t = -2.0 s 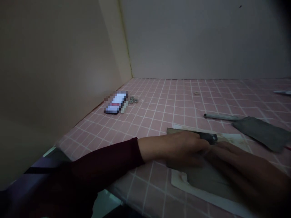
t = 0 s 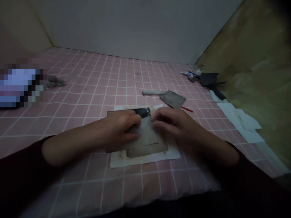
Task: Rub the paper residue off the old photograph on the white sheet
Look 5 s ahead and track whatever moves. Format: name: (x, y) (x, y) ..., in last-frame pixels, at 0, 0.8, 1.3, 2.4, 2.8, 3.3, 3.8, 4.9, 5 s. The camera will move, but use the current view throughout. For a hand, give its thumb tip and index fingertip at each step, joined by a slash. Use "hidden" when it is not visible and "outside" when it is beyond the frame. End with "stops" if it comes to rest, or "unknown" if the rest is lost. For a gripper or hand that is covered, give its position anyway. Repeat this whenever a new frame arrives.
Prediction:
small white ring: hidden (157, 119) (156, 121) (153, 124) (153, 121) (157, 122) hidden hidden hidden
right hand: (156, 123)/(156, 125) (157, 116)/(157, 116) (156, 122)/(153, 116) (155, 125)/(153, 124) (153, 125)/(153, 123) (157, 120)/(157, 120) (154, 133)/(157, 136) (156, 141)/(161, 148) (157, 140)/(163, 146)

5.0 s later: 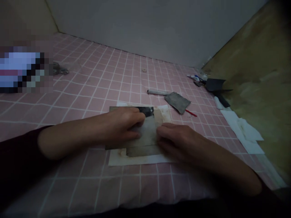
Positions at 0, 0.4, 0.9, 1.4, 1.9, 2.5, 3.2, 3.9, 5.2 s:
right hand: (158, 141)/(164, 148) (155, 141)/(160, 148) (158, 144)/(159, 148) (159, 143)/(163, 149) (156, 142)/(161, 148) (155, 139)/(159, 145) (155, 138)/(160, 144) (156, 137)/(161, 142) (157, 137)/(163, 141)

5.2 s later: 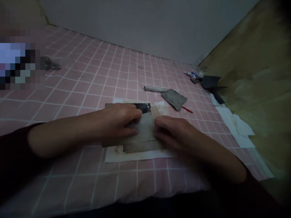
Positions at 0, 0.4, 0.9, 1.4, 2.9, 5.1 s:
right hand: (154, 133)/(160, 137) (154, 132)/(160, 137) (150, 132)/(155, 137) (152, 133)/(156, 139) (152, 130)/(155, 134) unknown

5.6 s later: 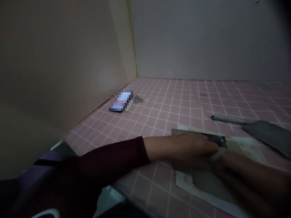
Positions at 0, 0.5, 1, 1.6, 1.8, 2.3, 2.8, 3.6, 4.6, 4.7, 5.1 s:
left hand: (214, 169)/(206, 159) (210, 166)/(207, 161) (206, 163)/(205, 159) (205, 162)/(206, 159) stops

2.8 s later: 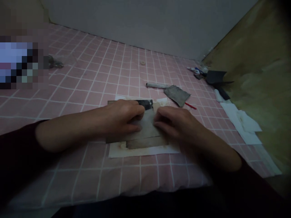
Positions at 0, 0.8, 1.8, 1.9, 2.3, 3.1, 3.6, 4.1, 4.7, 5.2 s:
right hand: (156, 122)/(158, 125) (155, 120)/(154, 125) (158, 121)/(158, 124) (154, 120)/(153, 125) (154, 123)/(156, 123) (154, 120)/(156, 125) (158, 120)/(160, 123) (155, 119)/(156, 121) (161, 116)/(162, 120) (165, 113)/(166, 110)

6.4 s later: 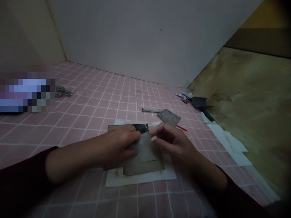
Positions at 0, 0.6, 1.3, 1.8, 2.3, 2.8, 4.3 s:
small white ring: (154, 138) (152, 141) (152, 144) (145, 150) (145, 146) (141, 148) hidden
left hand: (133, 150)/(132, 148) (133, 150)/(132, 147) (133, 150)/(130, 147) (142, 152)/(133, 151) (139, 148)/(137, 149) (137, 145)/(136, 149) (135, 150)/(134, 147)
right hand: (155, 141)/(153, 137) (155, 144)/(155, 142) (156, 146)/(151, 145) (147, 150)/(149, 153) (145, 153)/(149, 148) (142, 156)/(148, 151) (149, 151)/(152, 156)

